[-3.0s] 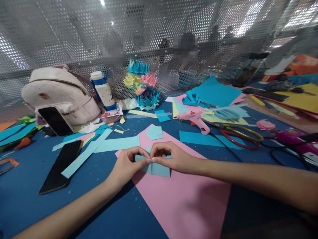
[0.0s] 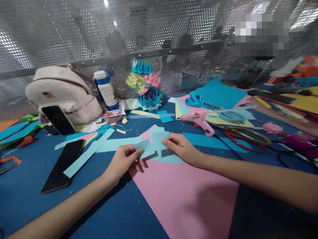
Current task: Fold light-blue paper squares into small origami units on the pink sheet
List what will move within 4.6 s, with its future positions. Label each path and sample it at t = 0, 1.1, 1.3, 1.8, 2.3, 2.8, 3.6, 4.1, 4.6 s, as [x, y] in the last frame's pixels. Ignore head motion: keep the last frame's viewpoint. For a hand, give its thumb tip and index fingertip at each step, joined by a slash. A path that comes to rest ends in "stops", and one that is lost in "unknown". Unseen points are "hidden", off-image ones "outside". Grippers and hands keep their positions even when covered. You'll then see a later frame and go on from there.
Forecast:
light-blue paper rectangle: [154, 145] [165, 126] [165, 126] [162, 139] hidden hidden hidden hidden hidden
light-blue paper rectangle: [165, 159] [165, 159] [165, 159] [165, 159] [165, 159] [168, 165] [170, 168] [171, 169] [159, 155]
left hand: [147, 149]/[146, 159] [157, 165]/[166, 161] [159, 166]/[168, 158] [160, 167]/[166, 160] [162, 173]/[165, 156] [160, 169]/[167, 160] [159, 169]/[162, 162] [158, 167]/[162, 164] [149, 150]/[151, 150]
right hand: [161, 139]/[166, 147] [163, 131]/[165, 130] [164, 131]/[164, 124] [166, 131]/[165, 120] [168, 134]/[162, 129] [162, 148]/[152, 141] [162, 159]/[151, 148] [163, 153]/[153, 147] [163, 140]/[157, 147]

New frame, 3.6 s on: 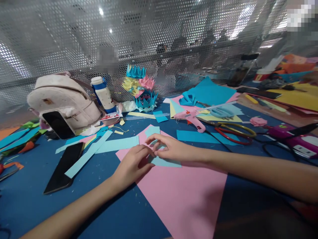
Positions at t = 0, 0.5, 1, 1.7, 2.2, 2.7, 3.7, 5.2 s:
light-blue paper rectangle: [163, 161] [164, 163] [153, 150] [148, 155] [150, 157] [149, 154] stops
left hand: [154, 163]/[157, 157] [152, 161]/[156, 159] [144, 147]/[146, 147] [148, 154]/[149, 151] [148, 152]/[150, 145] [149, 153]/[149, 146] [149, 152]/[148, 154] [149, 152]/[146, 154]
right hand: [155, 153]/[145, 145] [157, 149]/[148, 143] [154, 136]/[150, 142] [149, 157]/[154, 155] [152, 159]/[155, 155] [149, 151]/[151, 146] [150, 149]/[156, 150] [153, 156]/[170, 166]

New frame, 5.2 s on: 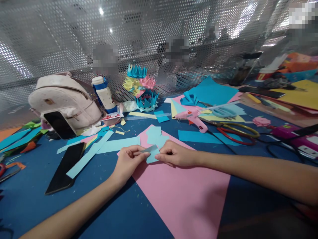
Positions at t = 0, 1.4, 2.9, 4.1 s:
light-blue paper rectangle: [153, 154] [157, 164] [150, 150] [153, 158]
left hand: [151, 153]/[148, 155] [156, 160]/[153, 162] [150, 149]/[147, 148] [150, 153]/[148, 146]
right hand: [155, 157]/[172, 167] [155, 153]/[170, 168] [155, 156]/[168, 172] [154, 153]/[153, 155]

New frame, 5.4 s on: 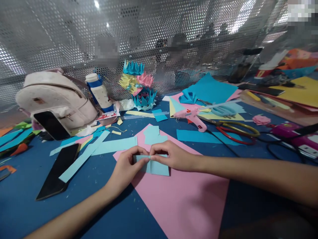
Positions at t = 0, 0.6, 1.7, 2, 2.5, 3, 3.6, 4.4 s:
light-blue paper rectangle: [152, 166] [153, 169] [149, 162] [148, 154] [146, 150] [146, 145] [146, 149] hidden
left hand: [149, 157]/[149, 158] [150, 160]/[147, 167] [146, 154]/[143, 157] [148, 154]/[143, 154] [142, 148]/[137, 155] [140, 148]/[133, 156] [146, 156]/[145, 159] [127, 142]/[128, 137]
right hand: [151, 158]/[154, 162] [150, 161]/[154, 163] [148, 153]/[154, 154] [150, 149]/[155, 150] [151, 145]/[158, 147] [153, 140]/[159, 142] [152, 145]/[151, 149] [163, 132]/[153, 126]

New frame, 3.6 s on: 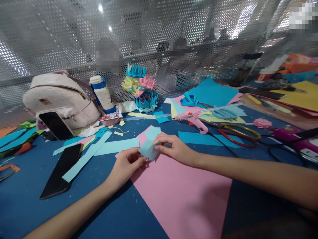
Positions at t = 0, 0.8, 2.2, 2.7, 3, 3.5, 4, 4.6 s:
stack of light-blue paper squares: [154, 133] [154, 133] [162, 144] [161, 144] [161, 145] [155, 136] [151, 139] [147, 140]
left hand: [149, 157]/[148, 160] [130, 143]/[130, 138] [155, 138]/[154, 130] [159, 135]/[151, 136] [163, 144]/[158, 140] [154, 136]/[150, 134] [148, 136]/[145, 135] [142, 138]/[140, 137]
right hand: [155, 146]/[153, 150] [165, 134]/[156, 127] [171, 137]/[166, 142] [171, 162]/[172, 170] [169, 163]/[171, 170] [164, 139]/[159, 134] [155, 138]/[156, 138] [157, 134]/[156, 135]

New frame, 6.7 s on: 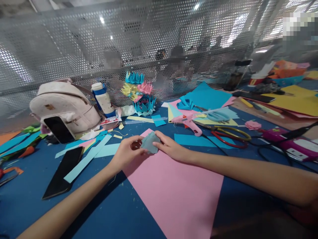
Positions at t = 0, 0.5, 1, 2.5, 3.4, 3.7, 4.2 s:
wide light-blue paper strip: [109, 150] [109, 150] [109, 150] [139, 155] [144, 153] [144, 155] [145, 156]
long narrow light-blue paper strip: [88, 158] [88, 158] [88, 158] [88, 158] [102, 144] [85, 155] [88, 163]
left hand: [149, 150]/[148, 144] [148, 150]/[152, 139] [138, 146]/[143, 135] [144, 144]/[145, 145] [106, 137]/[109, 138] [89, 128]/[93, 130] [96, 161]/[96, 156]
right hand: [152, 142]/[150, 139] [153, 145]/[150, 141] [157, 141]/[152, 135] [151, 151]/[146, 145] [151, 144]/[150, 147] stops

